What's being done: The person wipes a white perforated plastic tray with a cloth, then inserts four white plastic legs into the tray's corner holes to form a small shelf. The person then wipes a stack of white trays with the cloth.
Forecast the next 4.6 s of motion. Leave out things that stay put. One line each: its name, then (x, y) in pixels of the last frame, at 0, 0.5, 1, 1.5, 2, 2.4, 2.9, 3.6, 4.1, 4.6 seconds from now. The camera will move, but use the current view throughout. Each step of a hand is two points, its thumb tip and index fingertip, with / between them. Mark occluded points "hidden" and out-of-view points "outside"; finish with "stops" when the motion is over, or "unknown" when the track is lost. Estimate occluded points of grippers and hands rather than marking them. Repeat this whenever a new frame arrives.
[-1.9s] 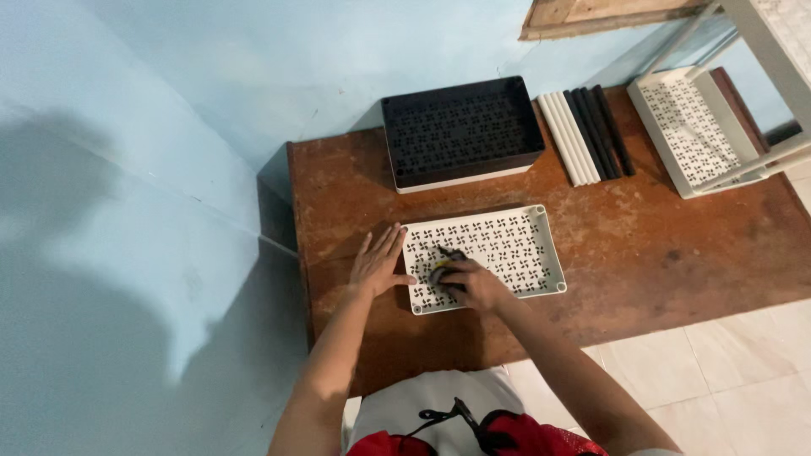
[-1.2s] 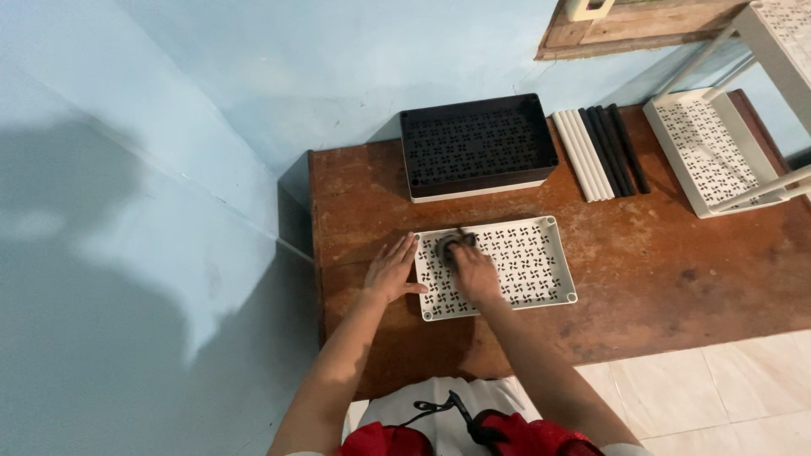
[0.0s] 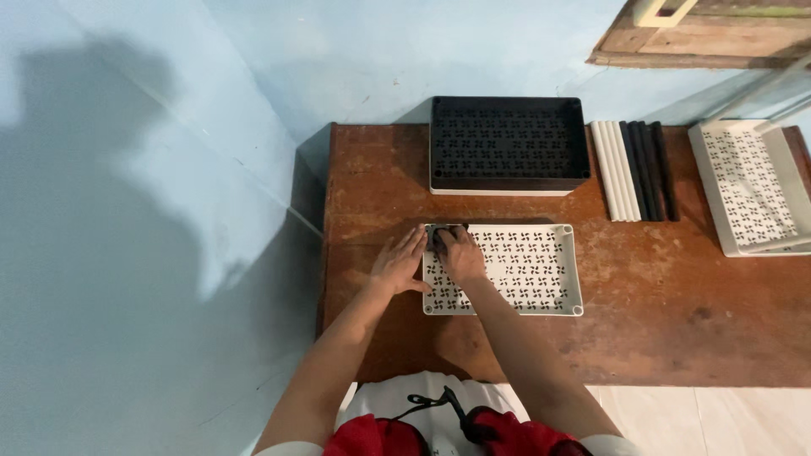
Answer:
gray and yellow cloth: (444, 238) (523, 246) (456, 250) (480, 242) (533, 261) (440, 268) (516, 254) (493, 240) (453, 255) (504, 242)
left hand: (427, 295)/(424, 232) (433, 303)/(429, 230) (432, 300)/(428, 231) (434, 302)/(430, 231) (433, 301)/(429, 231) (429, 291)/(428, 249) (434, 305)/(427, 246) (437, 303)/(429, 249) (431, 285)/(432, 242) (427, 299)/(428, 232)
right hand: (442, 254)/(442, 229) (515, 263)/(525, 243) (450, 262)/(457, 240) (469, 250)/(483, 231) (530, 273)/(538, 253) (437, 282)/(439, 258) (513, 263)/(518, 241) (493, 258)/(491, 238) (458, 278)/(449, 255) (492, 255)/(503, 234)

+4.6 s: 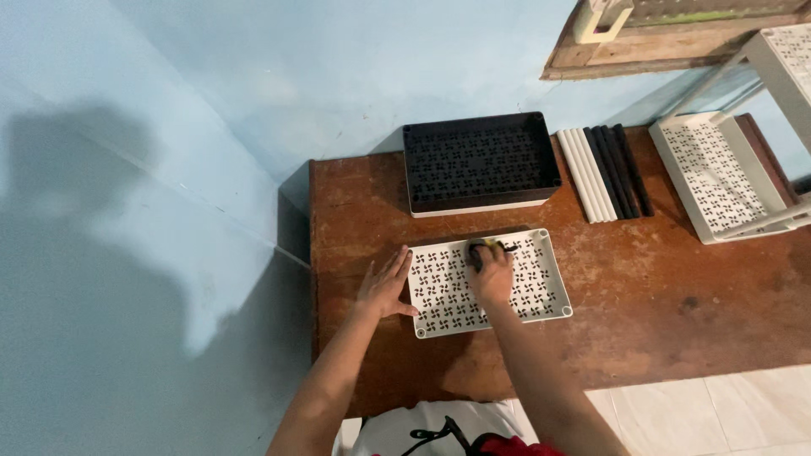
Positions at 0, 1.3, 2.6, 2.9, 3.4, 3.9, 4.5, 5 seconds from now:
gray and yellow cloth: (483, 253) (456, 299) (424, 286) (512, 271) (435, 306) (489, 291) (513, 270) (448, 291)
left hand: (415, 319)/(409, 253) (416, 317)/(408, 251) (418, 309)/(408, 267) (426, 330)/(407, 264) (425, 331)/(409, 266) (425, 326)/(409, 270) (432, 322)/(407, 282) (422, 317)/(400, 287)
right hand: (474, 268)/(481, 245) (464, 322)/(454, 304) (425, 307)/(420, 286) (509, 289)/(506, 270) (448, 323)/(434, 314) (505, 314)/(488, 301) (528, 288)/(510, 278) (478, 302)/(457, 303)

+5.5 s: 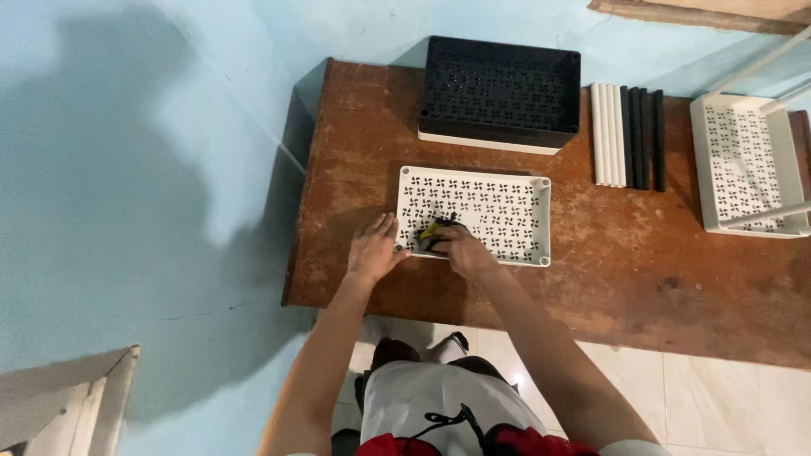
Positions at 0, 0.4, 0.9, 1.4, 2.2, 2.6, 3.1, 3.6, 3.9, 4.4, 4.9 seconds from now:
white perforated plastic tray: (473, 217) (473, 217) (473, 217) (473, 217) (473, 217) (454, 231) (441, 221) stops
gray and yellow cloth: (433, 234) (414, 198) (478, 212) (414, 206) (403, 235) (501, 250) (473, 236) (435, 202) (493, 231) (436, 203) (455, 224)
left hand: (410, 253)/(395, 218) (407, 260)/(398, 224) (385, 261)/(401, 194) (407, 256)/(412, 200) (394, 260)/(401, 209) (411, 251)/(401, 214) (459, 257)/(466, 226) (443, 215)/(430, 190) (491, 242)/(503, 229) (452, 213)/(439, 195) (452, 232)/(463, 222)
right hand: (455, 256)/(436, 246) (416, 210)/(411, 192) (462, 230)/(474, 209) (405, 232)/(410, 208) (400, 253)/(403, 238) (490, 262)/(494, 255) (507, 237)/(522, 217) stops

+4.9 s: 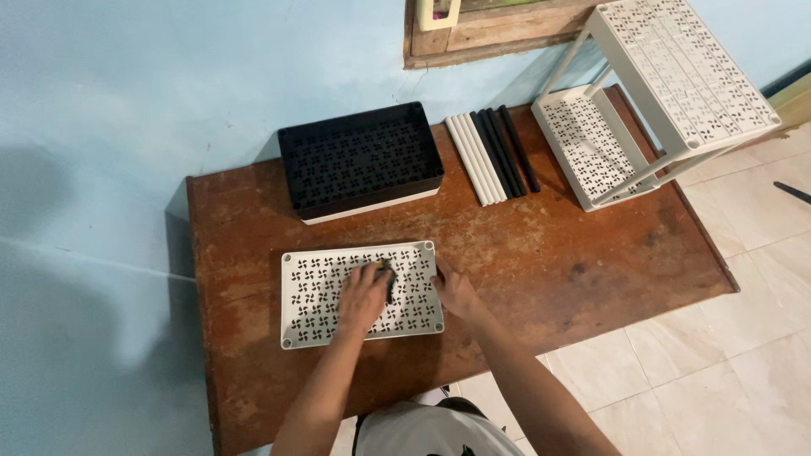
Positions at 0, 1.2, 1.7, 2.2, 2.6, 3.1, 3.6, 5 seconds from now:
gray and yellow cloth: (381, 280) (393, 269) (368, 263) (400, 305) (401, 269) (395, 265) (352, 286) (405, 321)
left hand: (381, 289)/(388, 274) (397, 275)/(389, 256) (371, 266)/(364, 248) (397, 312)/(405, 298) (407, 277)/(404, 259) (392, 275)/(397, 252) (354, 297)/(357, 282) (407, 330)/(412, 316)
right hand: (435, 277)/(435, 251) (434, 278)/(438, 252) (431, 274)/(433, 250) (435, 274)/(433, 256) (435, 276)/(435, 254) (437, 277)/(433, 256) (437, 279)/(435, 258) (431, 319)/(432, 291)

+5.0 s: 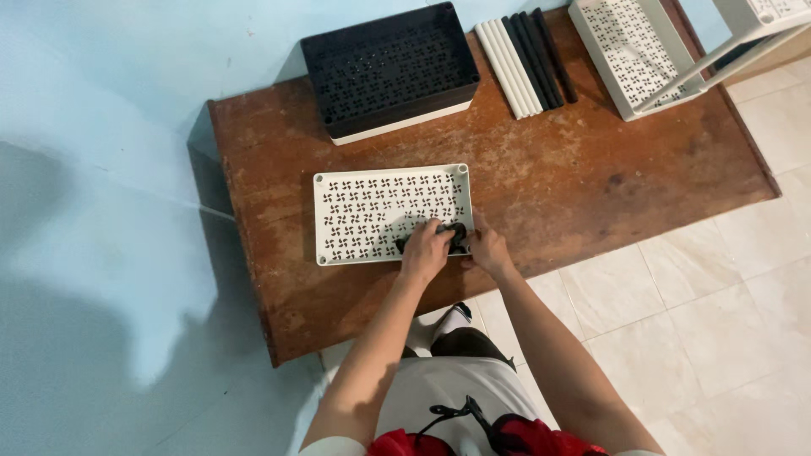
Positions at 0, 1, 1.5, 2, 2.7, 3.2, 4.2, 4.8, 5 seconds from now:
white perforated plastic tray: (393, 214) (453, 219) (460, 215) (489, 207) (477, 200) (460, 210) (415, 226) (419, 207) (413, 215)
gray and yellow cloth: (445, 237) (470, 257) (427, 249) (478, 232) (478, 239) (434, 219) (412, 227) (395, 193) (458, 202)
left hand: (447, 245)/(451, 232) (472, 272)/(484, 271) (438, 270)/(450, 272) (481, 250)/(484, 231) (474, 244)/(479, 234) (426, 229)/(426, 216) (397, 234)/(403, 220) (402, 192)/(387, 177) (460, 200)/(462, 179)
right hand: (470, 232)/(470, 206) (517, 259)/(522, 246) (519, 242)/(521, 222) (528, 252)/(534, 235) (481, 271)/(495, 260) (450, 272)/(466, 268) (447, 249)/(453, 249) (488, 197)/(487, 189) (483, 222)/(484, 205)

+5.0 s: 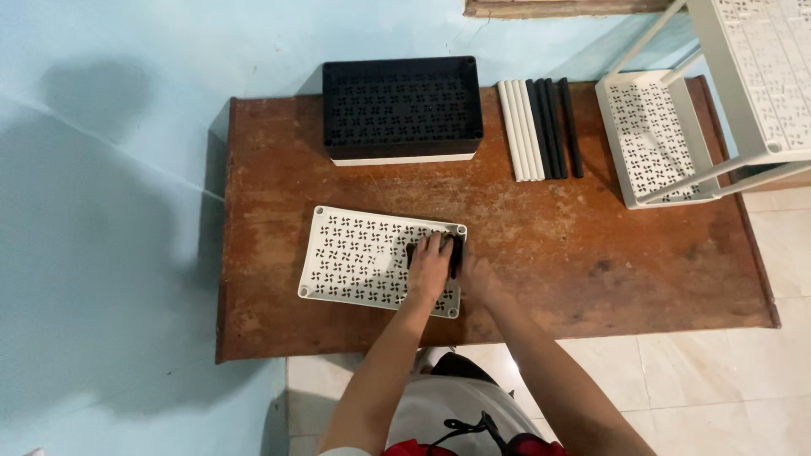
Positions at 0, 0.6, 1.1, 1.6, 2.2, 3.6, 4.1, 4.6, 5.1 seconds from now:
gray and yellow cloth: (444, 252) (393, 243) (370, 261) (477, 243) (537, 224) stops
white plastic tube leg: (509, 130) (509, 130) (509, 130) (509, 130) (509, 130) (506, 188) (405, 226) (278, 206) (294, 190)
left hand: (437, 256)/(444, 236) (387, 256)/(386, 235) (364, 264)/(374, 248) (471, 235)/(465, 229) (508, 188)/(510, 180) (477, 227)/(476, 234) (402, 249)/(405, 245) (296, 217)/(295, 209) (309, 197)/(307, 198)
right hand: (455, 283)/(461, 267) (460, 276)/(455, 261) (463, 263)/(464, 244) (474, 250)/(489, 220) (558, 192)/(556, 181) (520, 140)/(521, 162) (406, 180)/(407, 210) (343, 291)/(336, 269) (338, 223)/(332, 207)

